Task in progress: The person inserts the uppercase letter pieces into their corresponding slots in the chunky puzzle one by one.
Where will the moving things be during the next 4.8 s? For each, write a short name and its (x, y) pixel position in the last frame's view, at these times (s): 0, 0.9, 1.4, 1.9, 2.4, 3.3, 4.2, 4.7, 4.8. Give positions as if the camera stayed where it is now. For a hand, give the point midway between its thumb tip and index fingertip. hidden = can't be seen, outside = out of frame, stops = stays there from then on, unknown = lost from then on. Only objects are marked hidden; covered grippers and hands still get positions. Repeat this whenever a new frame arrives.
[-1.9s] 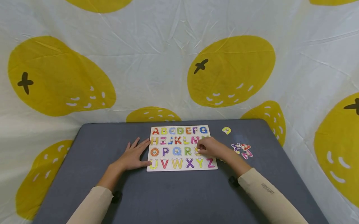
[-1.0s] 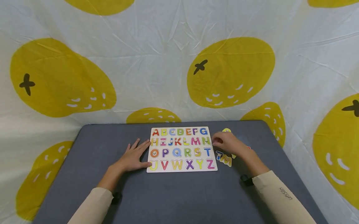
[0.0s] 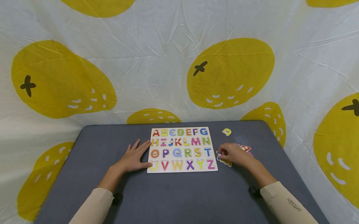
blue letter T piece: (219, 156) (211, 150) (208, 152) stops
yellow letter U piece: (227, 132) (227, 132) (227, 132) (227, 132) (227, 132) (226, 132) (220, 134) (201, 146) (194, 150)
right hand: (223, 157) (214, 153) (211, 153) (212, 152) (223, 140) (231, 132) (225, 135) (206, 145) (199, 149)

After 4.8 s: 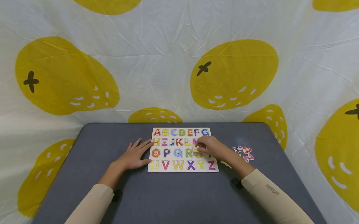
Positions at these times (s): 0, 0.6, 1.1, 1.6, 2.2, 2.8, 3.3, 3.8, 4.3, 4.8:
yellow letter U piece: (196, 150) (173, 160) (159, 165) (153, 165) stops
right hand: (200, 149) (177, 160) (163, 166) (158, 167) (164, 165) (197, 156) (224, 155) (231, 160) (247, 155) (254, 151)

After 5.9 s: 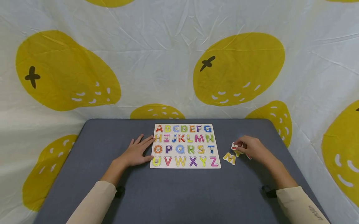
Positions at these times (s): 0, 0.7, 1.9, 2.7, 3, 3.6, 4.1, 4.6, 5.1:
red letter V piece: (235, 146) (201, 155) (167, 161) stops
yellow-orange letter W piece: (229, 158) (229, 158) (229, 158) (229, 158) (229, 158) (229, 158) (229, 160) (228, 159) (218, 157)
right hand: (240, 148) (204, 157) (170, 162) (178, 158) (191, 154) (227, 152) (232, 159) (233, 158) (222, 156)

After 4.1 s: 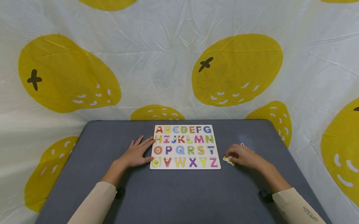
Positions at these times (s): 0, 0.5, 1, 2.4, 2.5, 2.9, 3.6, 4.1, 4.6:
yellow-orange letter W piece: (229, 161) (228, 159) (217, 157) (179, 162) stops
right hand: (232, 159) (232, 158) (222, 157) (183, 164) (183, 164) (183, 164) (208, 153) (234, 146) (244, 149)

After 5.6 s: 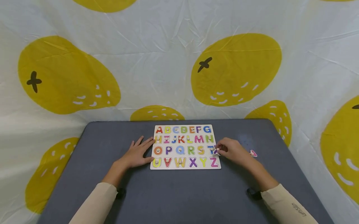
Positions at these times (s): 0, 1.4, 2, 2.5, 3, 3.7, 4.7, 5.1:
purple letter X piece: (216, 150) (192, 162) stops
yellow-green letter Y piece: (238, 153) (238, 153) (238, 153) (238, 153) (237, 152) (227, 153) (203, 161) (202, 161)
right hand: (221, 151) (195, 163) (217, 152) (238, 149) (242, 152) (232, 155) (207, 164) (206, 163)

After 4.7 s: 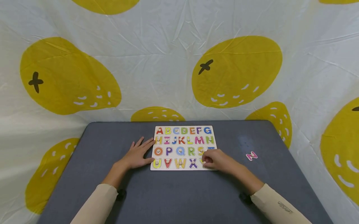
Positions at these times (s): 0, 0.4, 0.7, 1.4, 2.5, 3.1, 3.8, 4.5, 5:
pink letter Z piece: (251, 156) (251, 156) (251, 156) hidden (246, 154) (231, 155) (216, 162) stops
right hand: (207, 165) (207, 165) (213, 162) (243, 156) (252, 156) (237, 157) (220, 163) (217, 165) (217, 165)

